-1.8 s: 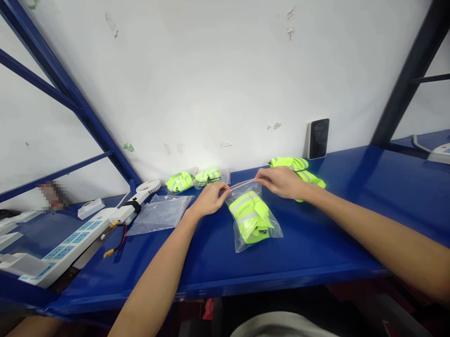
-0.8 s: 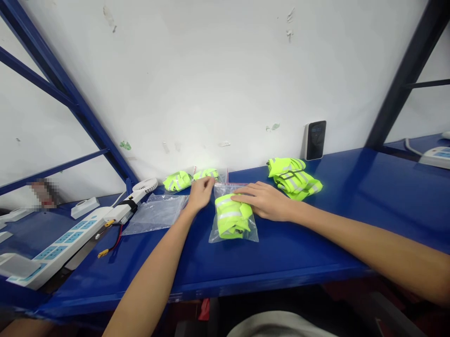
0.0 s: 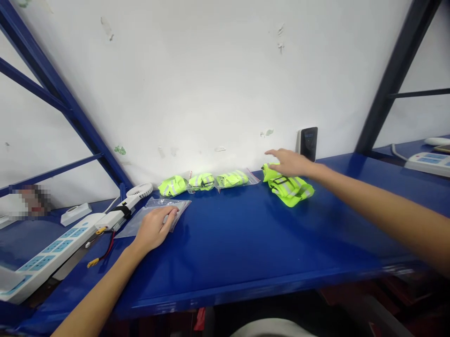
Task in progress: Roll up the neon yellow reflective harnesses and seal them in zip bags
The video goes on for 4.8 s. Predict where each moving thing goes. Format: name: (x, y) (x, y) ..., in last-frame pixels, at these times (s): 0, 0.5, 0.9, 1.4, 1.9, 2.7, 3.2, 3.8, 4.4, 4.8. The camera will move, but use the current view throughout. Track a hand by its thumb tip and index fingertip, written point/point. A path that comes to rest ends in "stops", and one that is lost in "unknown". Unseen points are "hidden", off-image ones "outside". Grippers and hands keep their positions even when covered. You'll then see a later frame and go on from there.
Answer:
neon yellow reflective harness with black buckle: (292, 189) (292, 192) (243, 224) (242, 228) (239, 228) (254, 242) (248, 241) (255, 239) (263, 246) (259, 248)
left hand: (176, 214)/(180, 215) (207, 222)/(215, 221) (237, 213)/(239, 210) (232, 239)/(243, 210) (226, 204)/(228, 197) (232, 217)/(234, 194) (217, 194)/(221, 190) (217, 195)/(216, 179) (232, 213)/(236, 197) (223, 197)/(222, 194)
right hand: (267, 169)/(264, 156) (286, 175)/(290, 177) (240, 202)/(244, 204) (251, 224)/(243, 212) (244, 218)/(238, 201) (244, 198)/(239, 194) (240, 223)/(232, 204) (245, 193)/(244, 199) (245, 190)/(244, 198) (240, 204)/(238, 209)

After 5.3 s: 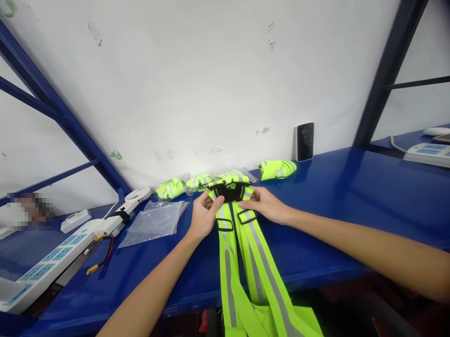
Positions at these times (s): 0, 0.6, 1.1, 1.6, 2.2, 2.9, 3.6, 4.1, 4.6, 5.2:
left hand: (225, 198)/(222, 195) (227, 192)/(233, 200) (231, 199)/(235, 195) (225, 192)/(227, 197) (227, 202)/(229, 199) (234, 202)/(232, 198) (235, 204)/(234, 190) (230, 202)/(231, 191) (227, 203)/(228, 192) (222, 205)/(227, 190)
right hand: (238, 204)/(233, 196) (241, 198)/(235, 200) (240, 204)/(234, 200) (245, 205)/(236, 192) (241, 200)/(241, 202) (241, 200)/(236, 194) (246, 199)/(235, 194) (236, 203)/(228, 194) (237, 203)/(230, 203) (234, 209)/(229, 193)

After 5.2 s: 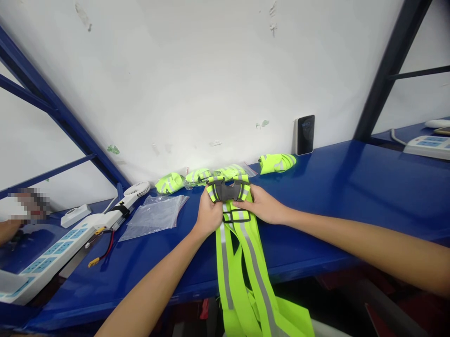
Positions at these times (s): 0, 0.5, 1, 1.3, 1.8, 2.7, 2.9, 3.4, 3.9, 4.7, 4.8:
neon yellow reflective harness with black buckle: (245, 253) (245, 254) (245, 253) (245, 254) (247, 253) (238, 246) (239, 240) (240, 237) (245, 235) (243, 231) (244, 231)
left hand: (221, 198)/(226, 184) (228, 197)/(226, 184) (221, 192)/(224, 192) (228, 195)/(226, 191) (228, 197)/(227, 183) (220, 187)/(227, 185) (226, 189)/(221, 178) (229, 194)/(228, 180) (232, 197)/(229, 182) (224, 193)/(210, 172) (225, 193)/(213, 173)
right hand: (233, 202)/(227, 187) (237, 197)/(234, 190) (237, 195)/(233, 187) (237, 196)/(233, 188) (238, 194)/(238, 191) (247, 189)/(231, 186) (242, 186)/(239, 171) (240, 191)/(236, 180) (241, 187)/(235, 171) (242, 193)/(231, 180) (238, 196)/(231, 175)

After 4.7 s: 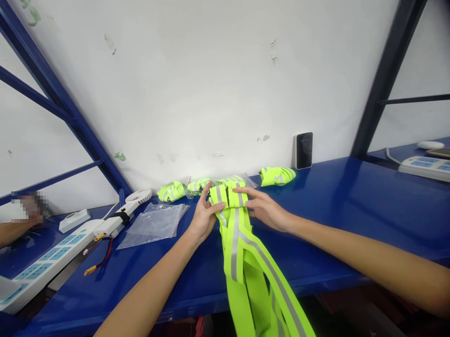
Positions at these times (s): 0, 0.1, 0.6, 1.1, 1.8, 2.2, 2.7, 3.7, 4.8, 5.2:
neon yellow reflective harness with black buckle: (244, 243) (245, 243) (248, 245) (249, 246) (252, 242) (257, 243) (240, 216) (247, 224) (246, 234) (243, 225)
left hand: (227, 204)/(213, 182) (227, 203)/(216, 183) (233, 208)/(227, 197) (233, 208)/(225, 195) (230, 207)/(225, 198) (239, 217)/(237, 199) (220, 198)/(215, 188) (228, 205)/(222, 194) (234, 220)/(244, 211) (237, 214)/(225, 191)
right hand: (244, 204)/(233, 191) (240, 207)/(234, 186) (241, 206)/(238, 192) (242, 204)/(237, 192) (251, 205)/(239, 199) (252, 217)/(238, 213) (243, 205)/(238, 185) (239, 211)/(238, 205) (241, 209)/(235, 212) (240, 209)/(236, 196)

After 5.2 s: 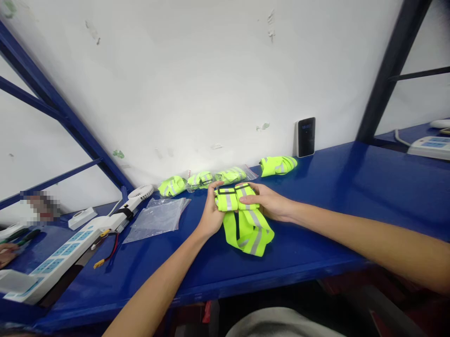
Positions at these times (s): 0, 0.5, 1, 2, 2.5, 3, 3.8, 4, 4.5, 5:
neon yellow reflective harness with black buckle: (242, 216) (237, 213) (239, 206) (245, 213) (244, 213) (249, 203) (244, 207) (243, 205) (246, 207) (242, 200)
left hand: (236, 205)/(224, 184) (232, 200)/(228, 189) (235, 202)/(235, 191) (239, 205)/(243, 192) (238, 209)/(232, 190) (244, 204)/(235, 189) (237, 198)/(237, 193) (237, 199)/(237, 188) (239, 200)/(237, 192) (239, 207)/(233, 188)
right hand: (238, 201)/(235, 188) (237, 208)/(233, 188) (239, 203)/(236, 178) (239, 197)/(234, 188) (243, 191)/(235, 190) (247, 181)/(243, 185) (241, 184)/(237, 185) (240, 183)/(236, 182) (243, 182)/(238, 187) (239, 189)/(238, 174)

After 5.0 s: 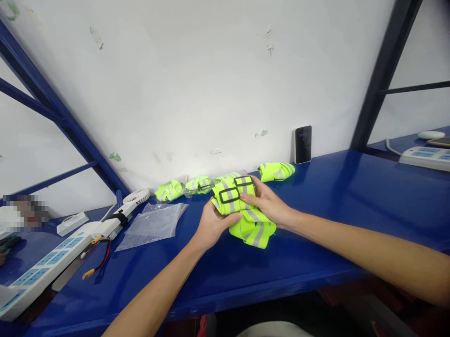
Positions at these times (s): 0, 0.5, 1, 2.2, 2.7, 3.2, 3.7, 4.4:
neon yellow reflective harness with black buckle: (241, 206) (234, 201) (241, 218) (218, 196) (223, 195) (228, 197) (232, 214) (247, 226)
left hand: (239, 213)/(232, 193) (225, 203)/(219, 188) (235, 230)/(235, 197) (216, 195)/(211, 185) (218, 194)/(214, 187) (227, 196)/(220, 188) (236, 218)/(238, 206) (253, 231)/(256, 204)
right hand: (239, 195)/(237, 180) (241, 215)/(234, 191) (249, 221)/(241, 219) (238, 203)/(233, 200) (238, 203)/(251, 212) (239, 205)/(241, 198) (242, 226)/(240, 227) (239, 214)/(238, 217)

